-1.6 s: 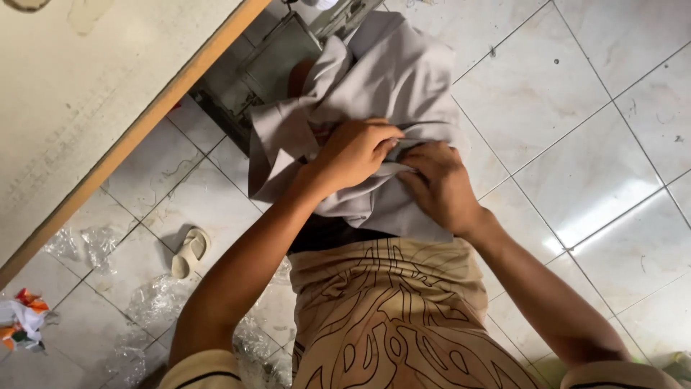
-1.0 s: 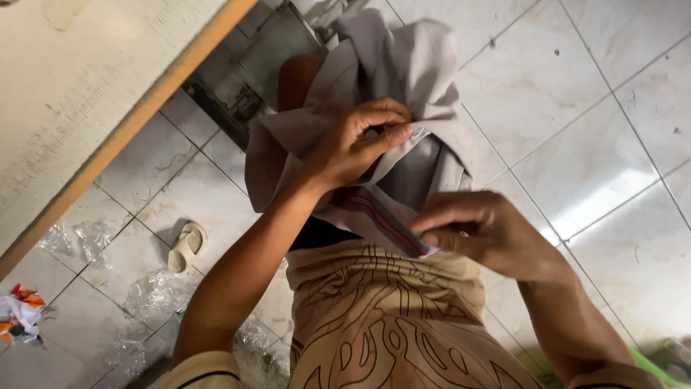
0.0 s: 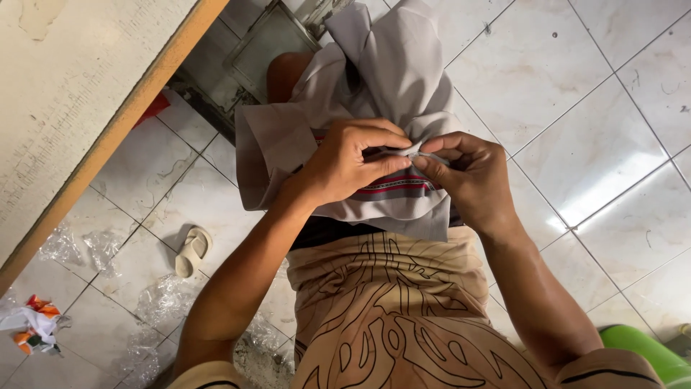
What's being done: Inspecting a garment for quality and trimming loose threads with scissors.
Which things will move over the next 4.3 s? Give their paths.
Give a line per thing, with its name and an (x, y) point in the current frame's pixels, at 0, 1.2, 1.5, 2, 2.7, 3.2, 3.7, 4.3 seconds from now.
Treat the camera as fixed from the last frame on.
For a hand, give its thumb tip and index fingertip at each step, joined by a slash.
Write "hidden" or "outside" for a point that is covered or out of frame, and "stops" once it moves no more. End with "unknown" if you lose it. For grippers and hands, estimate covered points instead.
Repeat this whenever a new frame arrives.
grey shirt with red stripes: (365, 108) (368, 111) (370, 111) (369, 113) (366, 124) (351, 135) (356, 129) (353, 126)
left hand: (409, 156)/(418, 149) (397, 149)/(396, 145) (396, 154)/(394, 152) (401, 153)/(402, 152) (266, 189)/(243, 180) (201, 239)/(180, 224) (376, 183)/(389, 170) (389, 167)/(391, 168)
right hand: (411, 164)/(421, 151) (404, 148)/(406, 144) (401, 150)/(400, 147) (402, 148)/(403, 143) (433, 176)/(439, 154) (371, 213)/(373, 201) (388, 208)/(391, 201) (389, 186)/(393, 177)

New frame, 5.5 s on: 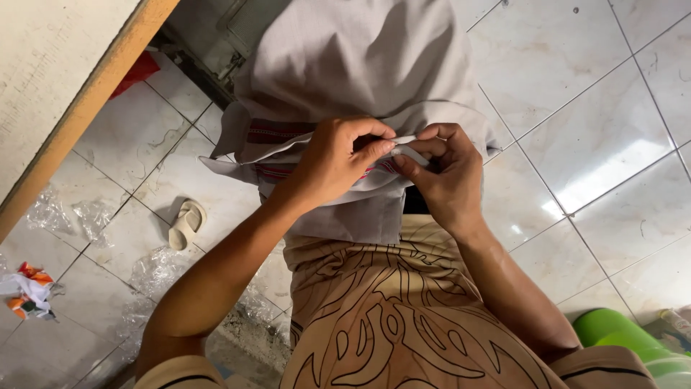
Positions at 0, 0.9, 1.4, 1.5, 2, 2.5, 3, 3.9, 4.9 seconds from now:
grey shirt with red stripes: (356, 106) (357, 109) (356, 110) (354, 109) (356, 110) (357, 107) (356, 104) (365, 102) (378, 90)
left hand: (390, 145)/(395, 139) (390, 142)/(399, 141) (389, 153)/(398, 139) (388, 149)/(393, 143) (389, 150)/(393, 148) (390, 152)/(396, 154) (377, 148)/(383, 151) (363, 136)/(383, 126) (454, 132)/(453, 129)
right hand: (392, 160)/(419, 138) (391, 157)/(414, 124) (390, 162)/(400, 129) (389, 162)/(399, 129) (393, 161)/(402, 132) (392, 158)/(398, 145) (388, 150)/(389, 142) (428, 154)/(431, 137) (447, 148)/(450, 140)

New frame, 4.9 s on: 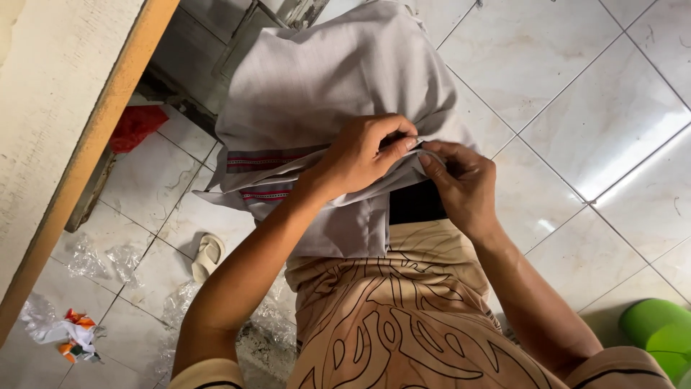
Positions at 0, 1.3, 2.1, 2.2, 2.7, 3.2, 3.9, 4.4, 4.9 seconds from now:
grey shirt with red stripes: (340, 113) (332, 120) (333, 113) (333, 112) (328, 106) (338, 121) (347, 106) (339, 110) (341, 112)
left hand: (414, 141)/(415, 138) (418, 151)/(418, 138) (405, 141)/(403, 132) (403, 138)/(399, 132) (384, 139)/(382, 136) (318, 129)/(329, 104) (413, 120)/(410, 125) (415, 128)/(422, 134) (423, 141)/(426, 126)
right hand: (416, 157)/(419, 149) (426, 146)/(435, 126) (404, 146)/(410, 136) (402, 141)/(407, 132) (378, 139)/(378, 126) (399, 165)/(400, 137) (418, 150)/(415, 156) (423, 135)/(426, 147) (435, 124)/(434, 143)

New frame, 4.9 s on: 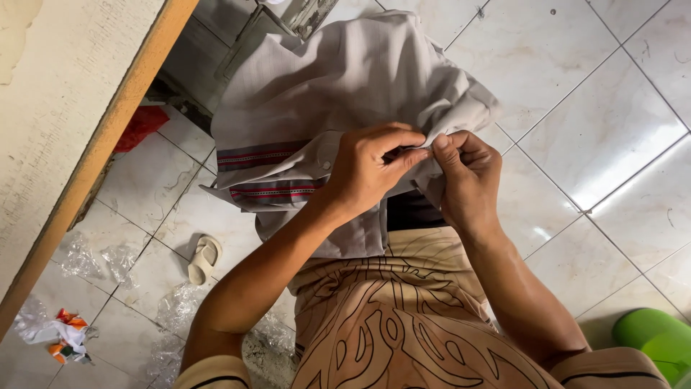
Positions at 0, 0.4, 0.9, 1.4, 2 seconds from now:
grey shirt with red stripes: (345, 121) (340, 122) (337, 121) (332, 131) (452, 44)
left hand: (427, 151)/(430, 136) (421, 143)/(433, 130) (417, 152)/(422, 148) (429, 167)/(418, 120) (329, 91)/(298, 80)
right hand: (438, 134)/(436, 152) (427, 148)/(434, 152) (421, 149)/(422, 135) (448, 141)/(448, 129) outside

